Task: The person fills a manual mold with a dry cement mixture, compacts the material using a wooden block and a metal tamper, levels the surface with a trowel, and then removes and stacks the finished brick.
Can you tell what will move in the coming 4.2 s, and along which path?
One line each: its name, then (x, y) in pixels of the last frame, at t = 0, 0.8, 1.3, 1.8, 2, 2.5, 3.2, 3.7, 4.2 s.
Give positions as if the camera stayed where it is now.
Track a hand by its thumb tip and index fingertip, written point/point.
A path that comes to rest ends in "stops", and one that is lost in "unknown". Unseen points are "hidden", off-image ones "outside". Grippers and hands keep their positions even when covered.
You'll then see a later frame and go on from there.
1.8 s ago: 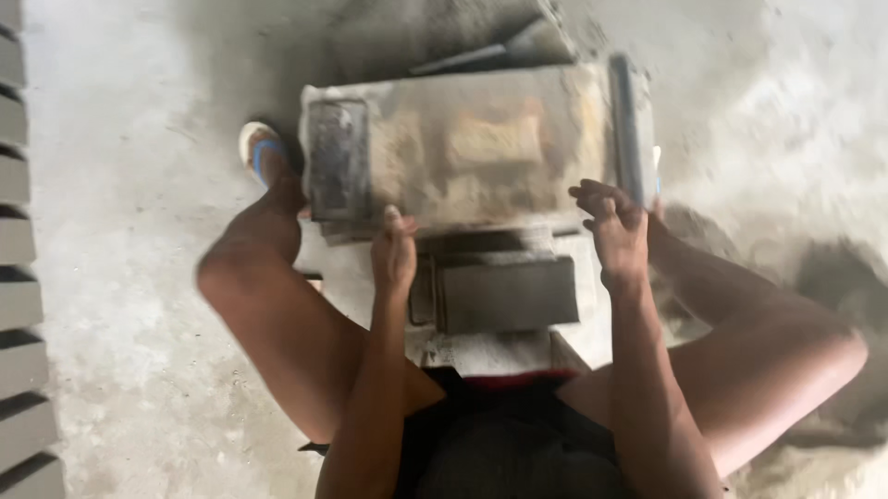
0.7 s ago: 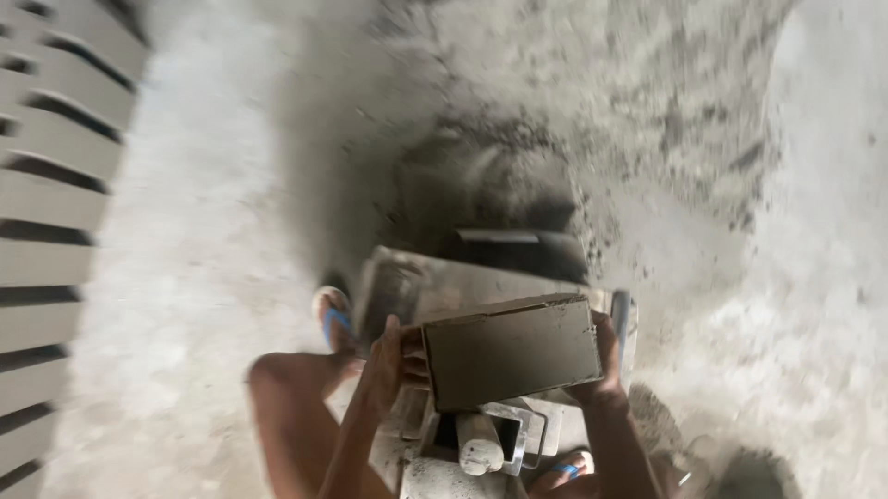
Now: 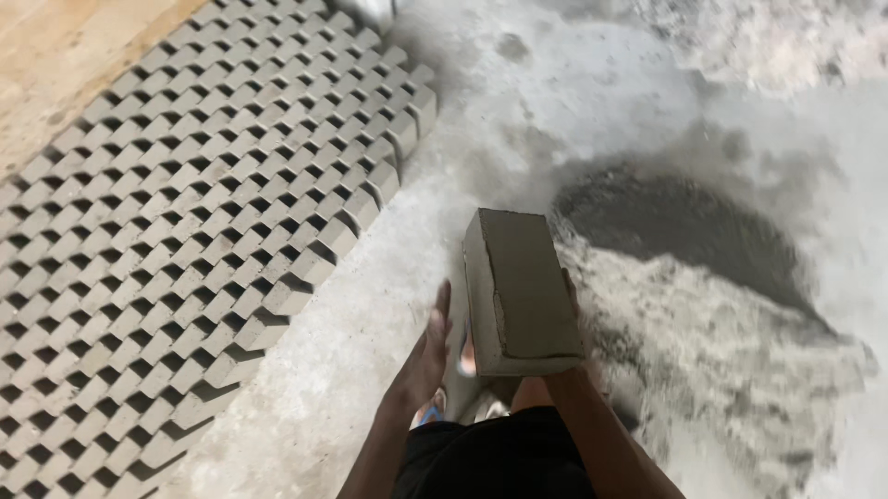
fresh cement brick: (522, 292) outside (401, 123) (413, 156) (415, 158) (411, 155) hidden hidden hidden
black riveted base plate: hidden hidden hidden (456, 186) (458, 188) (453, 184) (374, 134) (235, 360) outside
left hand: (435, 308)/(449, 285) (366, 7)/(354, 12) (404, 149)/(396, 149) (411, 180)/(403, 177) (414, 183)/(406, 181) (419, 181)/(409, 183) (348, 164)/(345, 171) (287, 426)/(284, 434) outside
right hand: (602, 268)/(557, 243) outside (430, 127)/(422, 126) (429, 152)/(425, 157) (430, 152)/(425, 159) (430, 155)/(425, 164) (321, 78)/(315, 86) (162, 345)/(148, 344) outside

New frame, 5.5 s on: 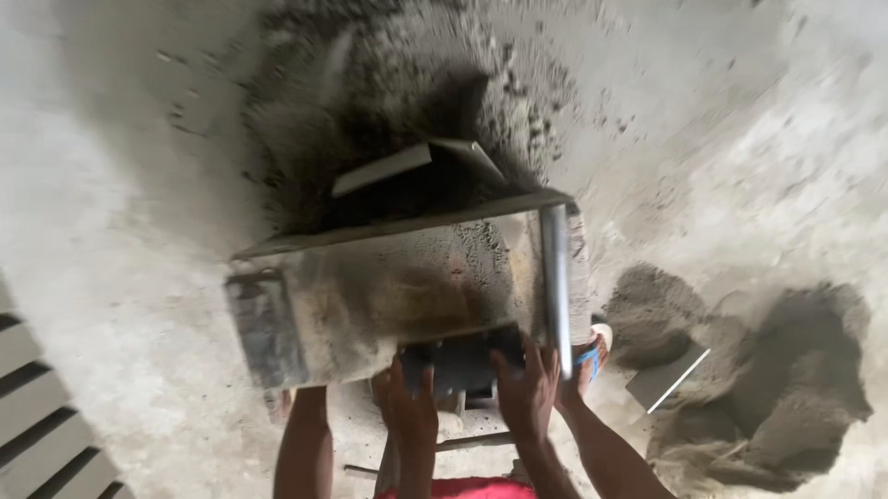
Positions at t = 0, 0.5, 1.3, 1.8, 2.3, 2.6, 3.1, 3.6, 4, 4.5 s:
black riveted base plate: (461, 360) (452, 256) (436, 305) (442, 309) (442, 309) (442, 309) (442, 309) (442, 309) hidden hidden
metal brick mold with handles: (465, 399) (465, 399) (465, 399) (465, 399) (462, 366) (466, 411) (454, 291) (461, 283) stops
flat metal scraper: (384, 173) (384, 173) (384, 173) (384, 173) (384, 173) (384, 173) (384, 173) (384, 173) (402, 174) (214, 141)
flat metal scraper: (469, 161) (469, 161) (469, 161) (469, 161) (469, 161) (469, 161) (469, 161) (469, 161) (502, 162) (593, 14)
left hand: (431, 368)/(397, 357) (403, 255)/(364, 243) (431, 394)/(400, 343) outside/(429, 457) (386, 366)/(380, 358) (369, 401)/(382, 416) (320, 310)/(343, 325) (314, 289)/(327, 298) (403, 193)/(402, 163) (198, 141)/(195, 139)
right hand: (498, 356)/(525, 331) (475, 234)/(499, 221) (487, 386)/(489, 341) (467, 446)/(479, 472) (541, 338)/(539, 332) (556, 382)/(549, 389) (560, 282)/(549, 280) (563, 265)/(565, 259) (466, 158)/(463, 153) outside/(611, 1)

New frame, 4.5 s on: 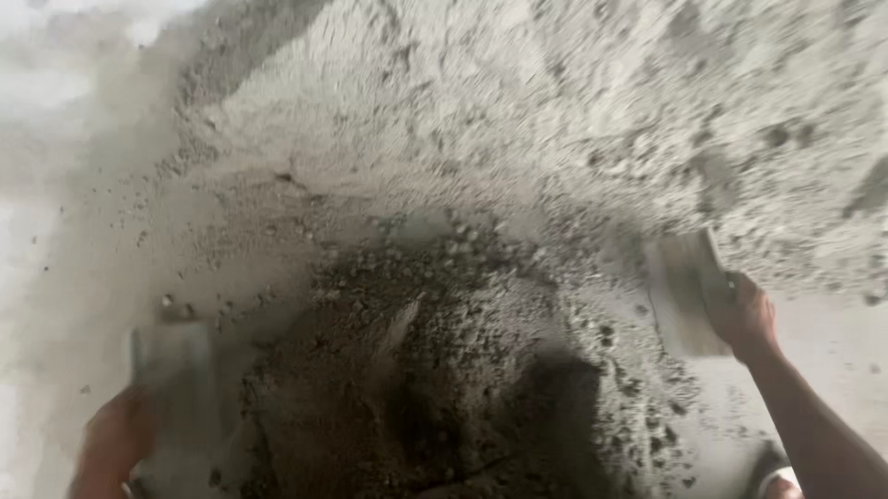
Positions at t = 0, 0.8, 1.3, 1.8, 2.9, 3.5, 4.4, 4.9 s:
flat metal scraper: (173, 395) (431, 394) (402, 433) (401, 485) outside outside outside outside
flat metal scraper: (690, 291) (529, 402) (559, 418) (624, 432) outside outside outside outside
left hand: (148, 399)/(146, 391) (400, 428)/(394, 421) (402, 477)/outside outside outside outside outside outside
right hand: (705, 276)/(709, 280) (584, 413)/(549, 398) (569, 454)/(558, 463) outside/(623, 482) unknown

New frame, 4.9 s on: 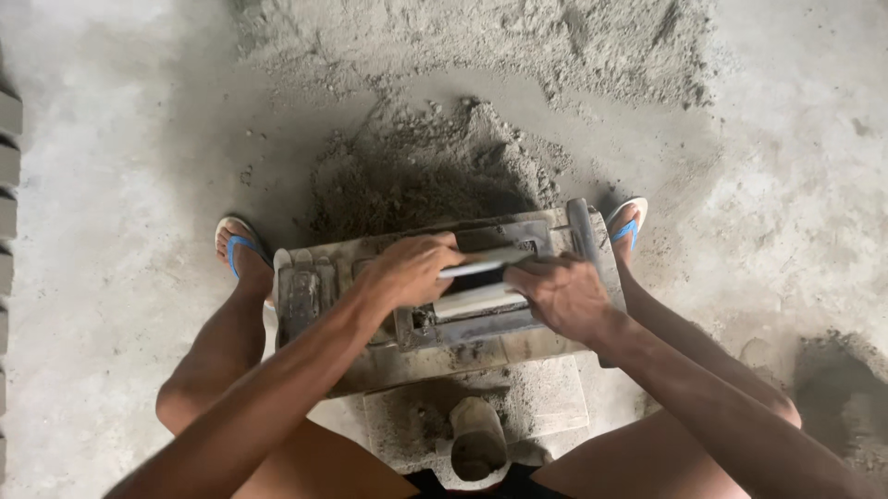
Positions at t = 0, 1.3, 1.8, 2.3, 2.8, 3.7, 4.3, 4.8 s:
flat metal scraper: (479, 266) (343, 264) (405, 149) (441, 189) stops
flat metal scraper: (479, 299) (631, 270) (507, 146) (495, 185) stops
wooden press block: hidden hidden hidden (276, 464) (276, 464) (276, 464) (264, 474) (207, 385)
left hand: (449, 280)/(464, 264) (348, 319)/(332, 287) (393, 170)/(390, 154) (416, 179)/(407, 189) (395, 306)/(410, 291) (255, 369)/(262, 347) (287, 465)/(261, 449) (229, 382)/(208, 345)
right hand: (533, 292)/(517, 298) (609, 297)/(618, 308) (521, 147)/(522, 150) (507, 174)/(500, 172) (460, 374)/(441, 364) (277, 373)/(264, 360) outside/(194, 494) (579, 247)/(577, 236)

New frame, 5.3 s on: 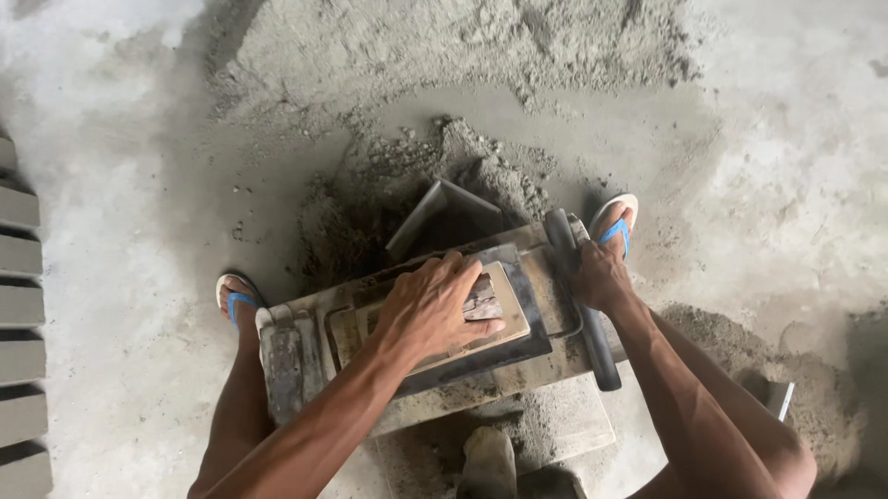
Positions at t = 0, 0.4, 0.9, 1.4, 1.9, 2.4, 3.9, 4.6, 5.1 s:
wide metal trowel blade: (778, 401) (778, 401) (778, 401) (778, 401) (778, 401) (778, 401) (778, 401) (778, 401) (789, 418)
wooden press block: (465, 308) (462, 312) (442, 317) (444, 322) (443, 306) (453, 318) outside (306, 492) (306, 492)
metal tamper rod: (583, 299) (619, 292) (507, 378) (522, 374) (487, 383) (560, 396) hidden (546, 271) (546, 271)
left hand: (495, 324)/(470, 279) (511, 327)/(481, 290) (415, 374)/(390, 300) (426, 365)/(396, 295) (428, 361)/(398, 293) (460, 368)/(419, 284) (255, 496)/(224, 490) (502, 352)/(455, 312) outside/(870, 433)
right hand: (567, 274)/(579, 256) (602, 245)/(608, 235) (484, 362)/(477, 328) (478, 331)/(474, 359) (468, 355)/(469, 345) (520, 327)/(516, 365) (231, 496)/(229, 472) (505, 333)/(489, 309) (799, 431)/(814, 429)

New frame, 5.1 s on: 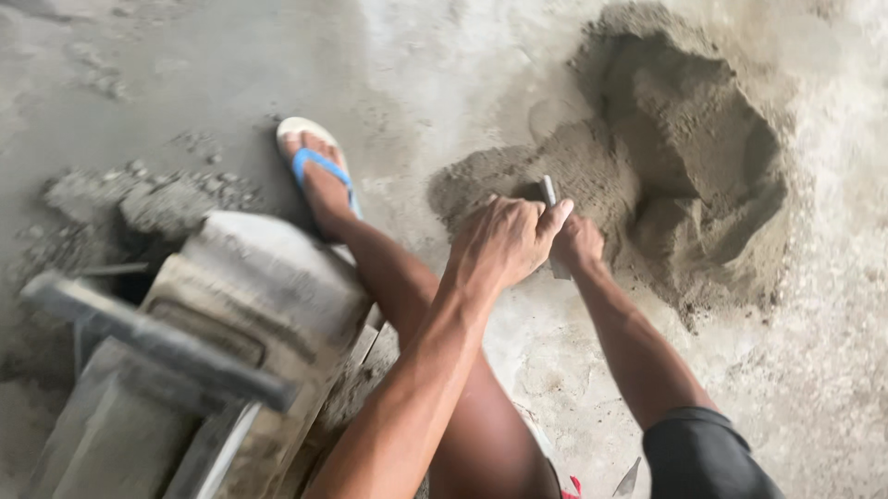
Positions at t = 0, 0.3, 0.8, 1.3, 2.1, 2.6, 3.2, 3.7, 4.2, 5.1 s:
wide metal trowel blade: (554, 215) (566, 296) (572, 261) (326, 314) outside outside outside (35, 489) (64, 459) outside
left hand: (567, 208)/(536, 243) (588, 201)/(558, 210) (569, 199)/(547, 192) (116, 450)/(132, 379) outside outside outside outside outside outside
right hand: (557, 227)/(569, 212) (553, 302)/(569, 302) (549, 277)/(555, 272) (368, 306)/(405, 304) (31, 466)/(40, 409) (100, 472)/(92, 375) (39, 396)/(56, 351) (125, 424)/(152, 382) (128, 387)/(150, 328) (130, 485)/(119, 461)

